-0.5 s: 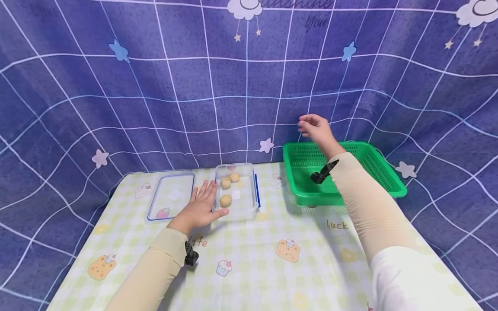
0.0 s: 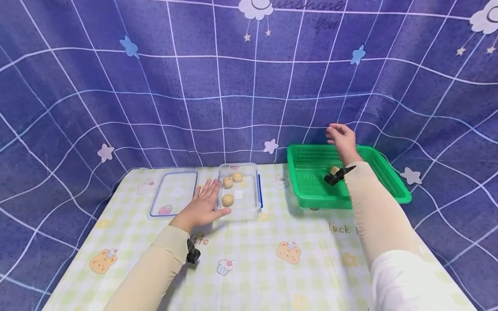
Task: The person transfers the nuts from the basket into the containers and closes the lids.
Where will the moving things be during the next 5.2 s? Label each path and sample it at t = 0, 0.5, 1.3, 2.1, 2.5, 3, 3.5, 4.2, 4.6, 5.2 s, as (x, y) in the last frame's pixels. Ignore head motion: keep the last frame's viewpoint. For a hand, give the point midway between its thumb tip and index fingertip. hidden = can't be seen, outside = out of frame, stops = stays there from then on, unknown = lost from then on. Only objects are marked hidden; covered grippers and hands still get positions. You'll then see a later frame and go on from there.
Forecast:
round tan walnut: (334, 170) (334, 170) (334, 170) (329, 170) (326, 168) (321, 159) (315, 152) (302, 147) (292, 147) (279, 151)
right hand: (324, 127) (329, 143) (324, 158) (325, 167) (321, 168) (315, 157) (309, 149) (296, 144) (287, 144) (273, 147)

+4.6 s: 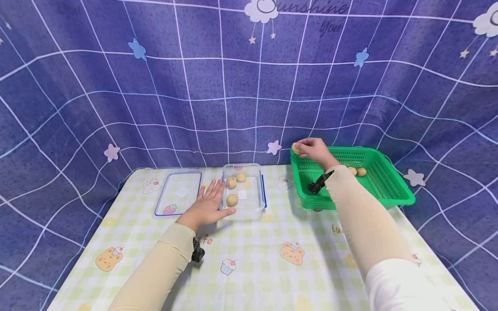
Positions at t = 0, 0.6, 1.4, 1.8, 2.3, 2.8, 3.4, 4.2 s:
round tan walnut: (296, 148) (283, 152) (263, 159) (254, 163) (243, 171) (234, 178) (231, 181) (233, 193)
right hand: (290, 145) (277, 148) (257, 156) (248, 162) (237, 169) (229, 173) stops

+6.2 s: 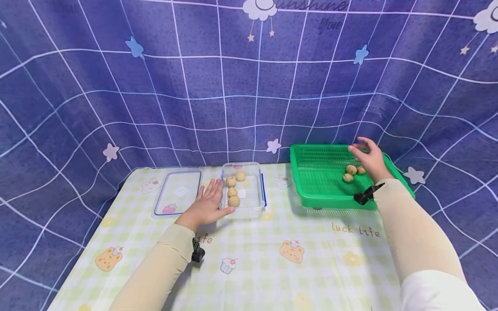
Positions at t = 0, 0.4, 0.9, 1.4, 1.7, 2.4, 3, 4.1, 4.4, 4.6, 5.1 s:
round tan walnut: (348, 178) (348, 178) (348, 178) (347, 177) (347, 178) (347, 182) (345, 172) (328, 158) (320, 156) (315, 155) (300, 156)
right hand: (348, 142) (346, 151) (343, 160) (341, 167) (340, 170) (340, 179) (337, 170) (321, 153) (314, 152) (309, 152) (294, 152)

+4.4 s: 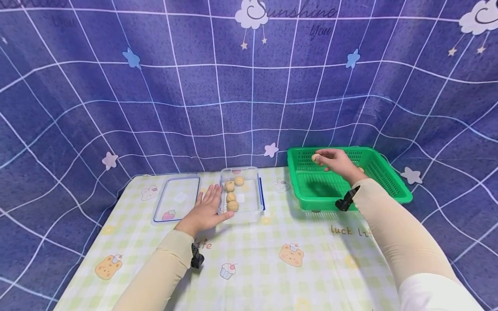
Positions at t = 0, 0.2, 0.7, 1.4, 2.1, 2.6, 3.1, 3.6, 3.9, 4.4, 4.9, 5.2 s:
round tan walnut: (316, 158) (311, 158) (296, 159) (276, 161) (259, 166) (254, 168) (254, 167) (234, 191) stops
right hand: (310, 155) (305, 155) (290, 155) (269, 157) (253, 163) (248, 165) (248, 165) (254, 160) (267, 153) (298, 143) (327, 144) (335, 149)

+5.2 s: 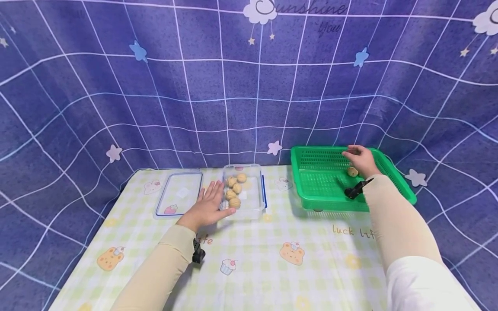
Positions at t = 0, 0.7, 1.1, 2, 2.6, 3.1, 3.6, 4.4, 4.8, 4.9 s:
round tan walnut: (352, 172) (352, 172) (352, 172) (345, 170) (334, 174) (330, 177) (327, 178) (313, 172) (305, 164) (302, 162)
right hand: (340, 149) (343, 156) (344, 160) (339, 170) (327, 173) (323, 176) (319, 178) (304, 170) (295, 161) (292, 160)

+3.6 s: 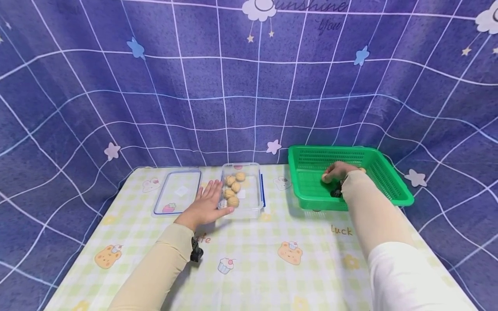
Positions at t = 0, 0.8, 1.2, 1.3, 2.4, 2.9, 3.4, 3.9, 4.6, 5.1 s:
round tan walnut: (326, 178) (312, 171) (303, 163) (300, 161) (278, 159) (264, 160) (260, 162) (243, 203) stops
right hand: (318, 177) (303, 170) (294, 160) (292, 159) (271, 153) (258, 154) (252, 155) (252, 153) (286, 142) (318, 136)

